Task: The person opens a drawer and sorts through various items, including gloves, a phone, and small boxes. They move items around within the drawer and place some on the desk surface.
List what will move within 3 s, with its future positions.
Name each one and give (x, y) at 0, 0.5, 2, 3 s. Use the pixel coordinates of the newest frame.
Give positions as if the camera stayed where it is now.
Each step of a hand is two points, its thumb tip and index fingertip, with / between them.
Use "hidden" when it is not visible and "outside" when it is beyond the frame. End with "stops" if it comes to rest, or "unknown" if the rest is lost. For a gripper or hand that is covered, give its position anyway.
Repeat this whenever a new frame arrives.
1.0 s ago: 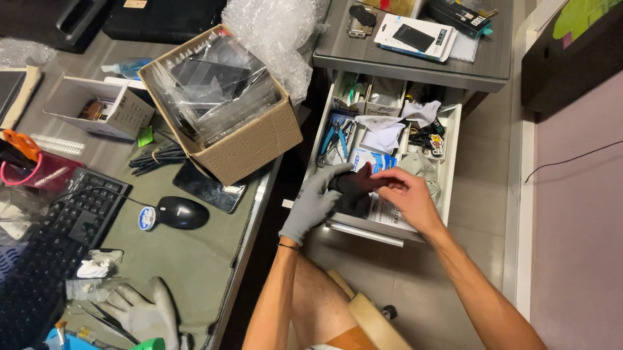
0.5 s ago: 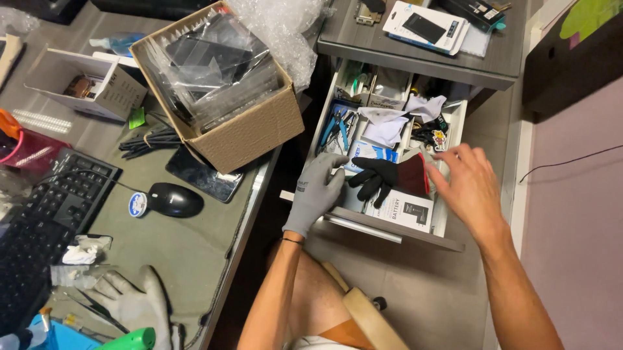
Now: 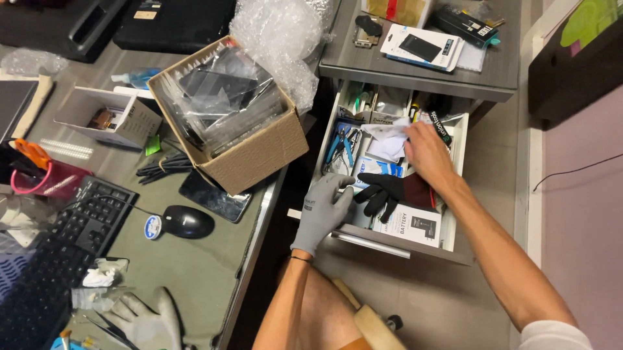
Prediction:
slim black pack with white lettering: (439, 127) (439, 127) (462, 120) (461, 120)
right hand: (407, 146)/(403, 135) (384, 145)/(385, 140) (461, 127)/(466, 111) (453, 122)/(459, 118)

